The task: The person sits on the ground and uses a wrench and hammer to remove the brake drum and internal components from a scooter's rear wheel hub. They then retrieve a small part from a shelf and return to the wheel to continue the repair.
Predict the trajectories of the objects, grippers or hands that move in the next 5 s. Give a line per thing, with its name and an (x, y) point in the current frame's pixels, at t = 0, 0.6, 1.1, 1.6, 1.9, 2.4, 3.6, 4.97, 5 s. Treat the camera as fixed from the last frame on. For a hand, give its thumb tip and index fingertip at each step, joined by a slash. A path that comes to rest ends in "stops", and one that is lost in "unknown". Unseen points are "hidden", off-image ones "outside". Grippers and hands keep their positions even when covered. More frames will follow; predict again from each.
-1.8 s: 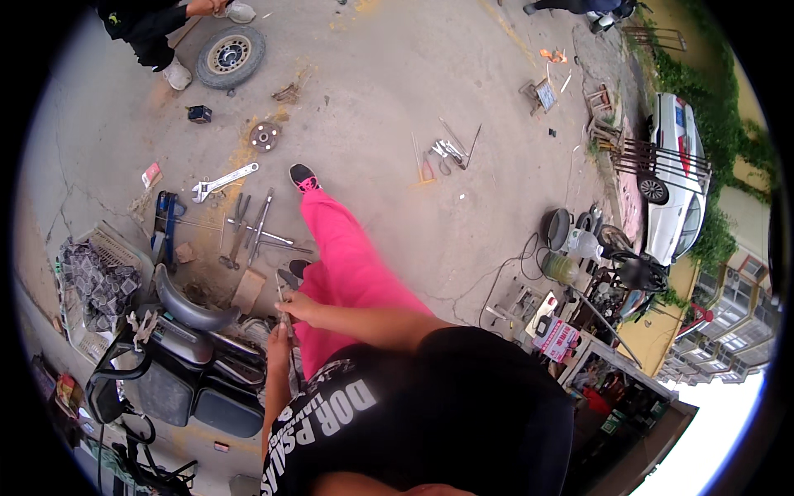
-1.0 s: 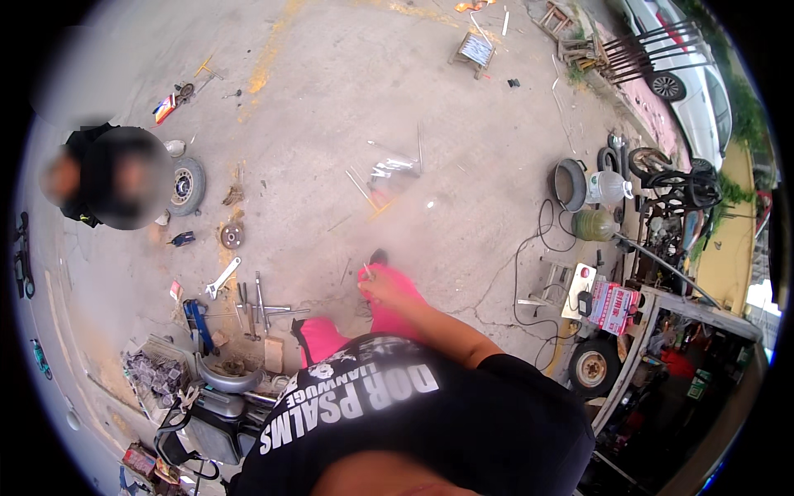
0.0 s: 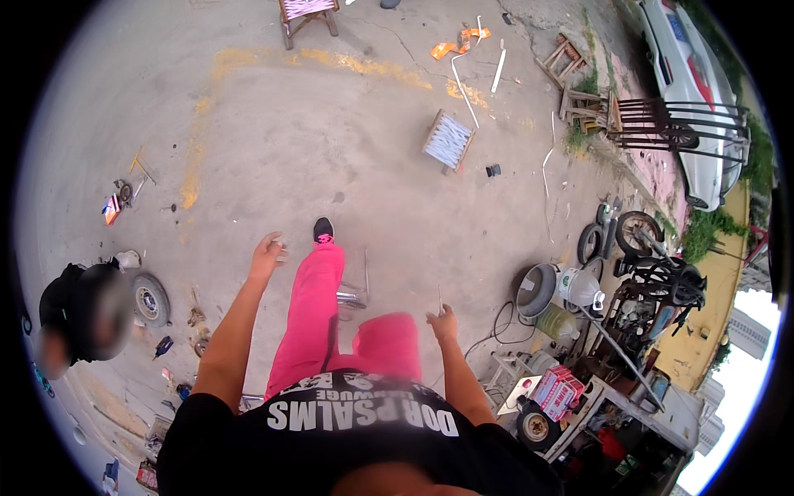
wooden folding stool with blue woven seat: (448, 140) (448, 140) (459, 139) (370, 123) (259, 161) (211, 331) (238, 446) (281, 381) (281, 379)
thin pointed metal tool: (440, 305) (474, 164) hidden hidden hidden hidden (187, 421) (186, 409) (186, 412)
left hand: (279, 243)/(281, 235) (363, 247)/(368, 238) (383, 242)/(390, 236) (326, 266)/(333, 253) (299, 326)/(298, 324) (215, 395)/(208, 397) (237, 457)/(249, 456) (273, 386)/(278, 385) (273, 384)/(279, 383)
right hand: (428, 315)/(442, 305) (465, 170)/(468, 175) (472, 151)/(469, 151) (384, 123)/(384, 127) (272, 162)/(271, 150) (184, 330)/(183, 330) (193, 423)/(195, 421) (194, 409)/(194, 407) (192, 411)/(192, 409)

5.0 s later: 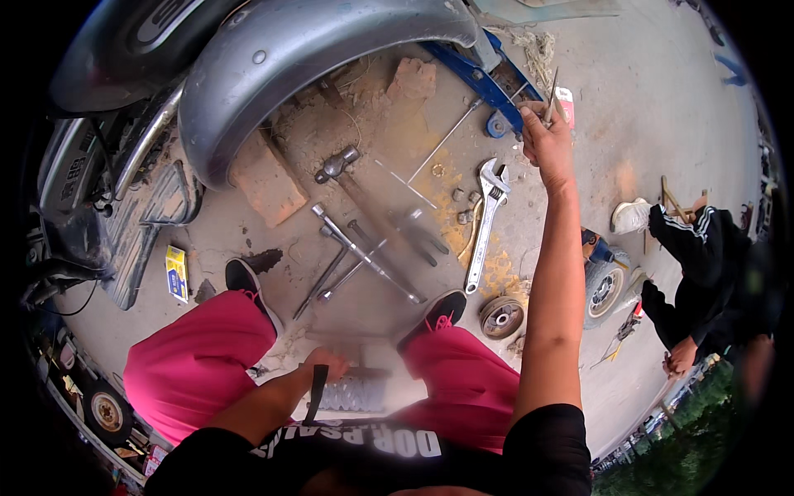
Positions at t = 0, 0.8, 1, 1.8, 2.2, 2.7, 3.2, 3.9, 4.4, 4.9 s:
thin pointed metal tool: (551, 100) (518, 183) (401, 206) (375, 259) (369, 212) (362, 145) (356, 76) (323, 100) hidden hidden
left hand: (349, 367)/(340, 363) (382, 329)/(369, 309) (326, 332)/(322, 298) (311, 383)/(323, 342) (161, 282)/(157, 234) (241, 129)/(209, 58) (242, 119)/(210, 50) (246, 121)/(215, 55) (255, 124)/(220, 54) (256, 125)/(221, 55)
right hand: (524, 109)/(521, 114) (489, 182)/(484, 184) (418, 208)/(414, 210) (369, 268)/(374, 270) (350, 201)/(357, 189) (365, 105)/(366, 87) (358, 97)/(356, 80) (335, 120)/(334, 109) (345, 112)/(348, 102) (311, 132)/(317, 114)

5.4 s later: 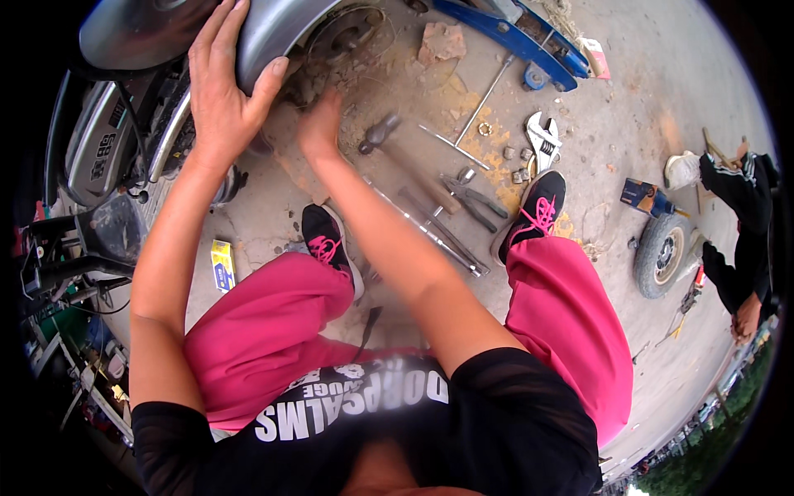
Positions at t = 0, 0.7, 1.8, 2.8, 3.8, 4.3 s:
thin pointed metal tool: hidden hidden (323, 91) (326, 84) (342, 41) hidden
right hand: (317, 103)/(331, 80) (322, 96)/(323, 90) (320, 105)/(316, 96) (335, 90)/(330, 79) (347, 49)/(333, 58) (319, 93)/(313, 105)

